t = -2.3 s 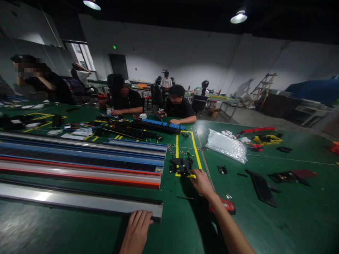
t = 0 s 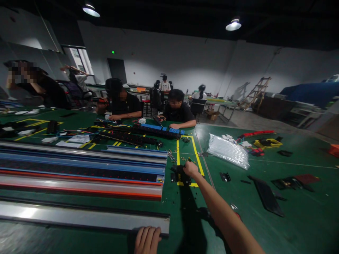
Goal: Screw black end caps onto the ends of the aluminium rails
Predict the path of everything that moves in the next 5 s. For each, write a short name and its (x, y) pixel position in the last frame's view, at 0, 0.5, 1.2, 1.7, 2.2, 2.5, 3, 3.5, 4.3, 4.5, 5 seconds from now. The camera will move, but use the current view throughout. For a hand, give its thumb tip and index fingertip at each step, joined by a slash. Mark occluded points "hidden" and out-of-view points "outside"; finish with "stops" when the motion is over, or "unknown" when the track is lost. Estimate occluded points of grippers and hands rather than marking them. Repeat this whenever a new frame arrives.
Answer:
black end cap: (188, 162) (192, 164) (167, 222) (173, 220) (169, 225) stops
small black screw: hidden hidden hidden hidden hidden hidden hidden hidden (188, 190) (187, 227) outside
left hand: (155, 233)/(161, 229) (156, 235)/(161, 230) (158, 235)/(161, 230) (158, 235)/(160, 230) (158, 235)/(160, 230) (158, 235)/(160, 230) (159, 234)/(160, 228) (158, 234)/(161, 228) (158, 235)/(161, 226) (165, 251)/(166, 240) outside
right hand: (185, 167)/(186, 168) (193, 165)/(193, 166) (174, 227)/(177, 228) (181, 229)/(177, 210) (171, 241)/(171, 210) (170, 242)/(168, 213) (170, 239)/(168, 211) (199, 211)/(196, 203) (190, 192)/(188, 192) (182, 224)/(182, 227) outside

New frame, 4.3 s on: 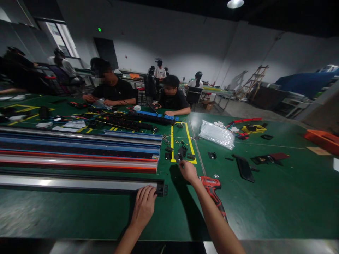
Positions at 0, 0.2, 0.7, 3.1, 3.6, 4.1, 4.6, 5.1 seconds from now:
red cordless drill: (211, 185) (211, 185) (211, 185) (220, 234) (220, 234) (220, 235) (220, 236) (221, 238)
small black screw: (180, 164) (177, 187) (171, 212) (173, 219) stops
left hand: (154, 195)/(156, 189) (160, 203)/(160, 196) (167, 219)/(173, 213) (172, 216)/(172, 217) (172, 216)/(172, 218) (173, 217)/(173, 219) (173, 217)/(173, 219) (177, 217)/(174, 219)
right hand: (181, 166)/(180, 167) (173, 185)/(173, 187) (172, 211)/(172, 214) (223, 247)/(222, 246) (223, 248)/(221, 246) unknown

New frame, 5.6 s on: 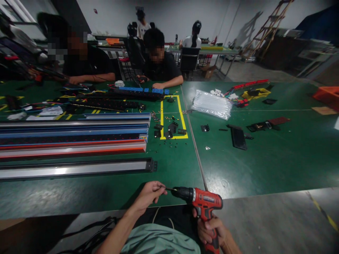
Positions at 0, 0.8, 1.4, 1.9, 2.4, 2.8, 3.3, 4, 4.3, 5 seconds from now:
red cordless drill: (205, 202) (195, 193) (195, 187) (194, 185) (194, 184) (193, 183) (192, 175) stops
small black screw: (165, 188) (150, 176) (154, 173) (154, 172) (154, 173) (154, 172) hidden hidden hidden hidden
left hand: (166, 187)/(165, 188) (143, 181)/(143, 175) (150, 173)/(154, 165) stops
right hand: (207, 226)/(196, 216) (193, 214)/(186, 204) (193, 207)/(186, 198) (192, 204)/(187, 196) (192, 203)/(186, 195) (192, 202)/(184, 193) (195, 185)/(187, 184) (193, 186)/(188, 185) (193, 178)/(186, 184) (194, 176)/(191, 182)

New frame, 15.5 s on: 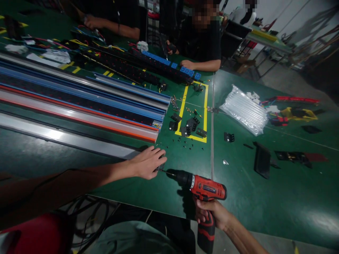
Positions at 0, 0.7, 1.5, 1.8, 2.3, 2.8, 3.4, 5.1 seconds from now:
red cordless drill: (206, 190) (206, 190) (205, 194) (205, 192) (205, 192) (211, 207) (213, 210) (199, 215)
left hand: (158, 170)/(163, 163) (158, 170)/(162, 163) (157, 170)/(163, 163) (157, 171)/(162, 164) (157, 171)/(162, 163) (156, 171)/(166, 158) (151, 173)/(159, 152) (137, 168)/(141, 162)
right hand: (197, 203)/(200, 207) (194, 205)/(193, 202) (194, 206)/(195, 205) (195, 207)/(196, 204) (194, 208)/(191, 201) (200, 216)/(195, 207) (204, 210)/(197, 206) (184, 232)/(179, 220)

